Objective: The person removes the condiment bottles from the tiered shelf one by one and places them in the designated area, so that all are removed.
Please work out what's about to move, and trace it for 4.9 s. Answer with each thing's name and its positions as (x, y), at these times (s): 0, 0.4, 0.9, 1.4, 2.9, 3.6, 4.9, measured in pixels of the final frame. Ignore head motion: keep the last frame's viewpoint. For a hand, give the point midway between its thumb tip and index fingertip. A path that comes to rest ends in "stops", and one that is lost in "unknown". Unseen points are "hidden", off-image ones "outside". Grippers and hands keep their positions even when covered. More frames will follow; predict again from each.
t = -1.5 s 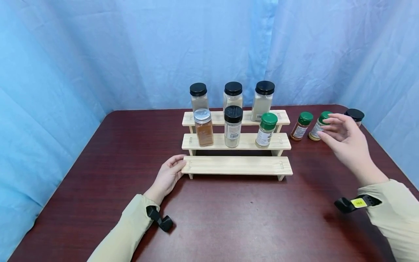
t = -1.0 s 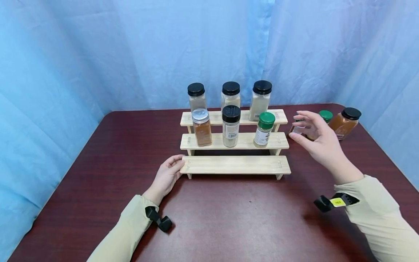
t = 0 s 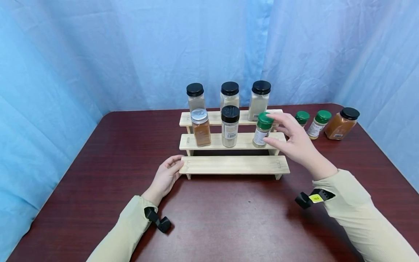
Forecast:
small green-capped spice bottle: (263, 130) (263, 130) (263, 129) (263, 130) (269, 136) (290, 140) (305, 144)
right hand: (267, 127) (266, 128) (267, 129) (266, 127) (273, 133) (295, 137) (309, 139)

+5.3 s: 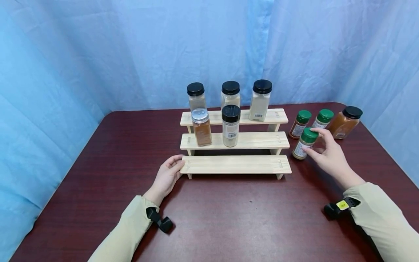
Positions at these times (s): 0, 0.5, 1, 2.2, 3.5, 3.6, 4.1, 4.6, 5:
right hand: (309, 138) (307, 135) (308, 134) (308, 133) (294, 125) (291, 125) (275, 124) (258, 123) (244, 123)

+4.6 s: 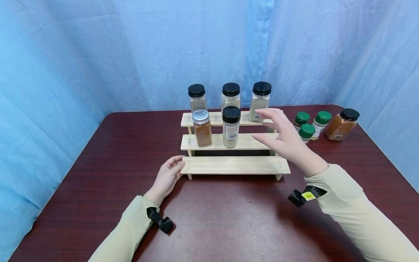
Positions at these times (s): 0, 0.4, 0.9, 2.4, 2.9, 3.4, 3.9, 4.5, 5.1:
round black-capped spice bottle with white label: (230, 127) (230, 127) (230, 127) (231, 128) (231, 129) (233, 135) (248, 145) (267, 154) (298, 153)
right hand: (258, 124) (244, 124) (235, 128) (233, 126) (235, 127) (238, 135) (254, 145) (274, 153) (305, 152)

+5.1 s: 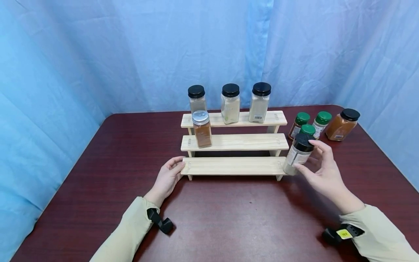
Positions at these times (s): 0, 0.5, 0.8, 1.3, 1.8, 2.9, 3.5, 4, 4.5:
round black-capped spice bottle with white label: (298, 154) (313, 151) (322, 148) (331, 143) (329, 140) (328, 136) stops
right hand: (305, 153) (319, 149) (327, 144) (337, 138) (336, 136) (335, 131) (342, 126) (327, 126) (286, 127)

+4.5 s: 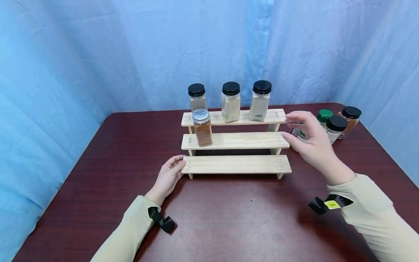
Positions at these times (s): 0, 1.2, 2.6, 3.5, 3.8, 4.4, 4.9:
silver-lidded jar of brown spice: (203, 127) (203, 127) (202, 128) (203, 129) (207, 133) (224, 141) (238, 149)
right hand: (286, 126) (213, 130) (204, 126) (205, 127) (209, 131) (228, 141) (244, 149)

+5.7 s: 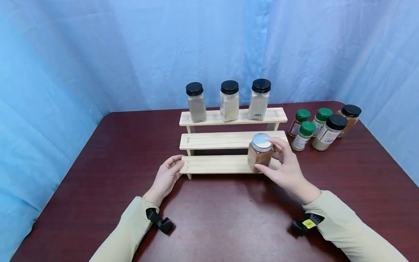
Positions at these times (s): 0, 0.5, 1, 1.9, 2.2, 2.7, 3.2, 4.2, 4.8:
silver-lidded jar of brown spice: (260, 153) (288, 153) (311, 155) (354, 148) (358, 147) (356, 139) (353, 138) stops
right hand: (266, 152) (294, 151) (318, 153) (362, 144) (366, 140) (362, 131) (359, 129) (357, 130) (366, 128)

